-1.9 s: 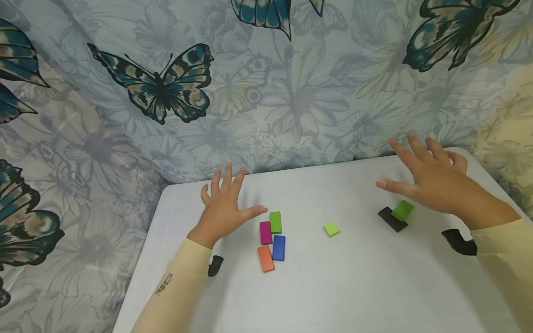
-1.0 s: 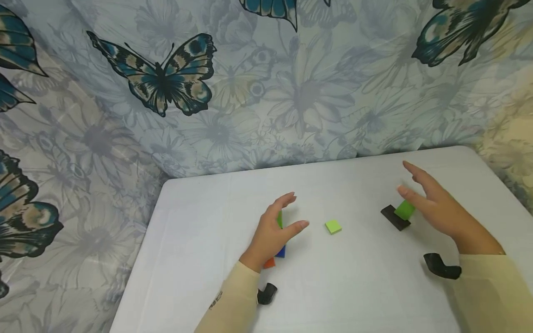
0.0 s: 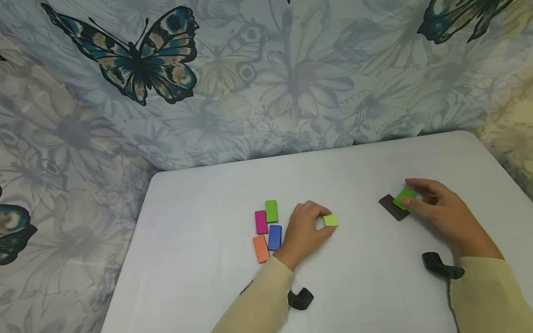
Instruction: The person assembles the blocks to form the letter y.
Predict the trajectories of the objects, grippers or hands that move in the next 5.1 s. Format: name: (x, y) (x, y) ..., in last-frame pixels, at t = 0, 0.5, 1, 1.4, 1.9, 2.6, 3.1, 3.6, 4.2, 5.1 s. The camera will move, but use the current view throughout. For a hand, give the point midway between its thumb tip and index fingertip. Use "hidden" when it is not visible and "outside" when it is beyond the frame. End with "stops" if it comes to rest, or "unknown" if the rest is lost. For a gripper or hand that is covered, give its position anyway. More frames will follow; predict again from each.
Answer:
small lime green square block: (331, 220) (332, 224) (330, 225) (320, 220) stops
green rectangular block: (405, 198) (405, 197) (404, 196) (405, 192) (399, 187) (374, 191) (357, 197) (342, 196) (333, 203) (330, 204)
left hand: (340, 221) (342, 226) (340, 226) (323, 223) stops
right hand: (413, 191) (411, 195) (411, 194) (413, 190) (409, 186) (383, 192) (365, 198) (348, 197) (345, 197) (343, 200)

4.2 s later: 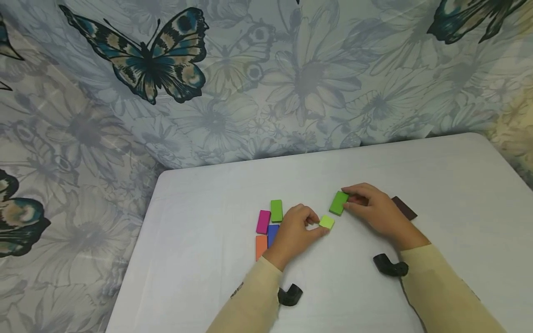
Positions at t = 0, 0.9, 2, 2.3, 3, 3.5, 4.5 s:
right hand: (351, 198) (349, 201) (349, 202) (349, 202) (350, 197) (361, 186) (416, 163)

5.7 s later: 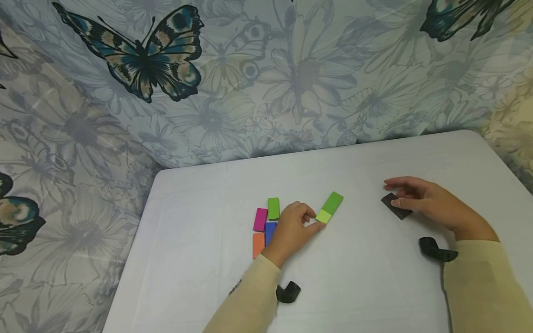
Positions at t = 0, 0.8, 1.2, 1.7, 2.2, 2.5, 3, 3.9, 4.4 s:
dark brown rectangular block: (396, 206) (395, 207) (391, 203) (392, 201) (385, 192) (380, 190) (372, 188) (354, 183) (349, 183)
right hand: (399, 193) (404, 205) (401, 202) (398, 199) (395, 193) (391, 191) (385, 187) (365, 181) (361, 181)

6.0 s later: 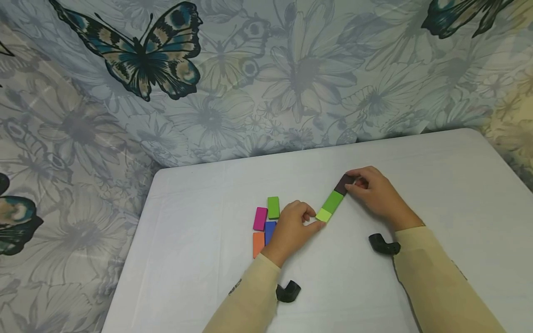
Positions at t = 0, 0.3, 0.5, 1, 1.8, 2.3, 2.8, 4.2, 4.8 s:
green rectangular block: (273, 207) (273, 207) (273, 207) (273, 207) (273, 207) (273, 207) (273, 207) (279, 200) (292, 196)
left hand: (328, 221) (328, 221) (328, 221) (328, 221) (328, 219) (285, 195) (279, 201) (288, 200) (298, 197)

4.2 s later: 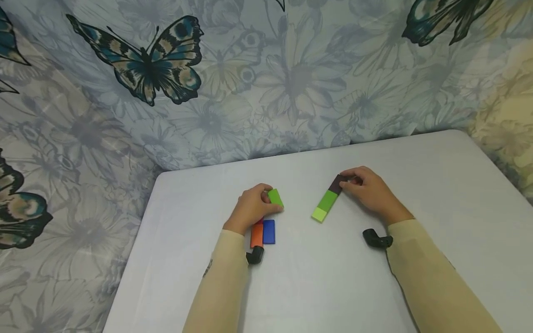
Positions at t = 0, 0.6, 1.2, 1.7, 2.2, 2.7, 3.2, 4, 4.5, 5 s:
green rectangular block: (276, 199) (289, 195) (298, 194) (305, 196) stops
left hand: (285, 199) (294, 196) (303, 194) (311, 195) (313, 196) (313, 197) (313, 198) (310, 196) (296, 185) (273, 187)

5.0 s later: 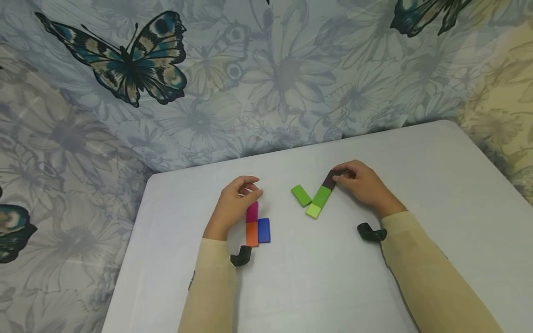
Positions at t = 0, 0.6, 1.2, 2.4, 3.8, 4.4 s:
magenta rectangular block: (252, 212) (252, 212) (252, 211) (251, 205) (274, 195) (282, 184)
left hand: (266, 186) (258, 203) (257, 211) (258, 206) (275, 193) (282, 182)

